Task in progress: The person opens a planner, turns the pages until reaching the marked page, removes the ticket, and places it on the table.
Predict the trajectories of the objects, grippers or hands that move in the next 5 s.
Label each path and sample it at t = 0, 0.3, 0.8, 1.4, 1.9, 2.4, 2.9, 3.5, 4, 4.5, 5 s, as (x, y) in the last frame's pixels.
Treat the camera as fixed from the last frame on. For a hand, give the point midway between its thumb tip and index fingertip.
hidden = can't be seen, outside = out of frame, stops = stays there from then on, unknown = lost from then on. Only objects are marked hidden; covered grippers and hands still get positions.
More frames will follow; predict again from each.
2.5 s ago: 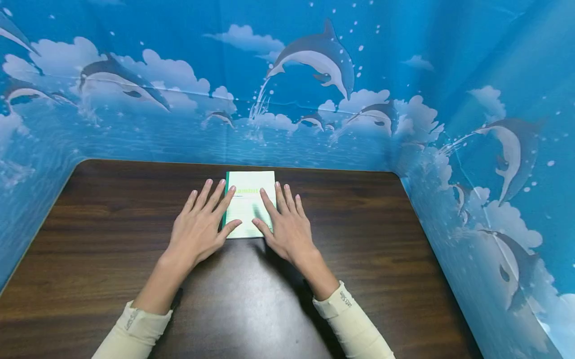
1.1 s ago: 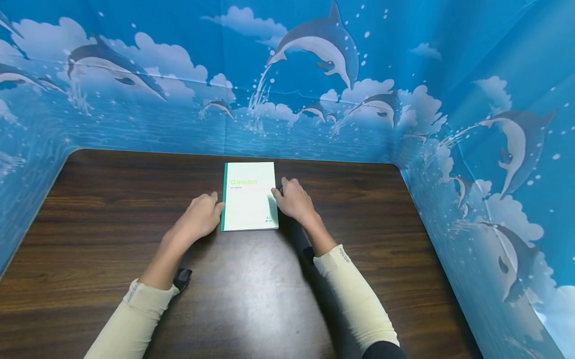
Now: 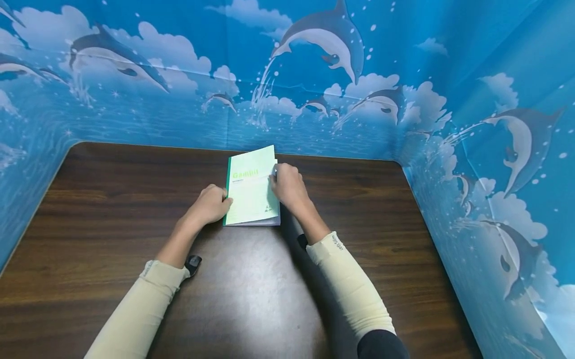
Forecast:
light green notebook with lined pages: (252, 190) (250, 193) (235, 195) (225, 190) stops
left hand: (218, 202) (218, 206) (196, 200) (168, 196) (160, 197) stops
right hand: (263, 176) (247, 164) (203, 162) (165, 176) (163, 188) (163, 192) (192, 168) (255, 156) (260, 167) (262, 169) (266, 171)

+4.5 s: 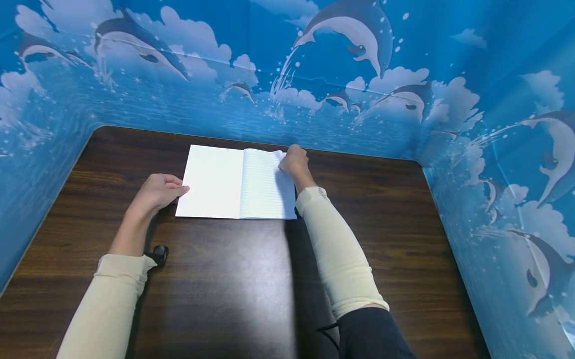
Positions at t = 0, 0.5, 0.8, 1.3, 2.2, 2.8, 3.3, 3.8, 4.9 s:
right hand: (277, 162) (282, 164) (283, 160) (279, 147) (231, 132) (197, 143) (194, 158) (188, 164) (230, 144)

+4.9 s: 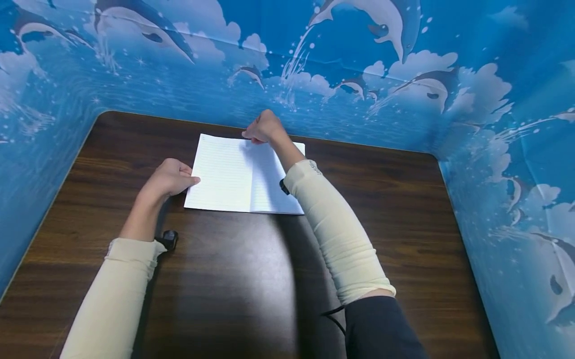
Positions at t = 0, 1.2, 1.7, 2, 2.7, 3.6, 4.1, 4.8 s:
right hand: (237, 133) (290, 147) (290, 149) (291, 148) (292, 148) (296, 142) (288, 135) (252, 118)

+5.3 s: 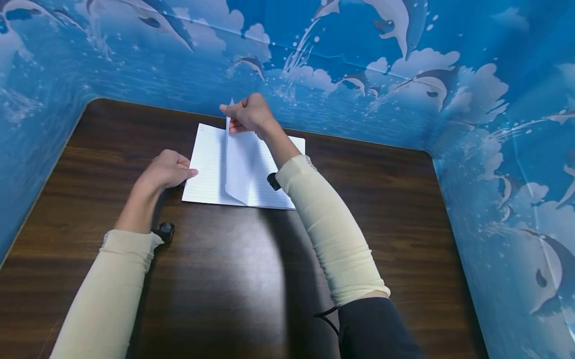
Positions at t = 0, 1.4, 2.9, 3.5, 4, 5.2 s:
right hand: (218, 114) (194, 143) (244, 125) (290, 128) (291, 143) (289, 151)

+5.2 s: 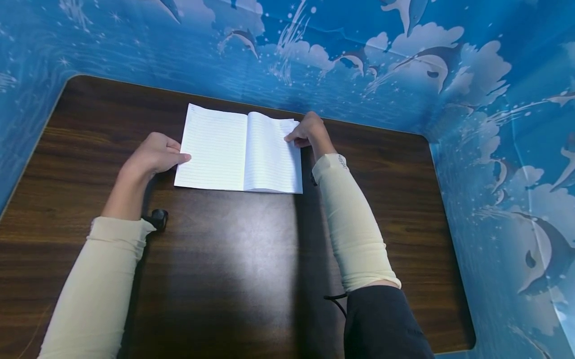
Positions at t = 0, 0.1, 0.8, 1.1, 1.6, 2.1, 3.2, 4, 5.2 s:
right hand: (284, 135) (283, 135) (289, 132) (287, 123) (273, 109) (255, 100) (199, 100) (188, 120) (186, 138)

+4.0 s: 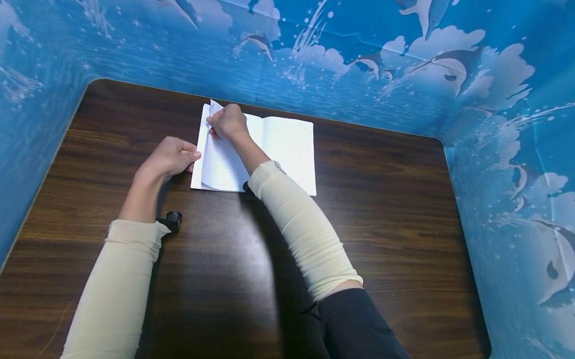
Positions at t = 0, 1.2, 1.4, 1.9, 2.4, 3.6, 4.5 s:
right hand: (203, 122) (201, 140) (210, 140) (252, 120) (296, 120) (302, 131) (303, 129)

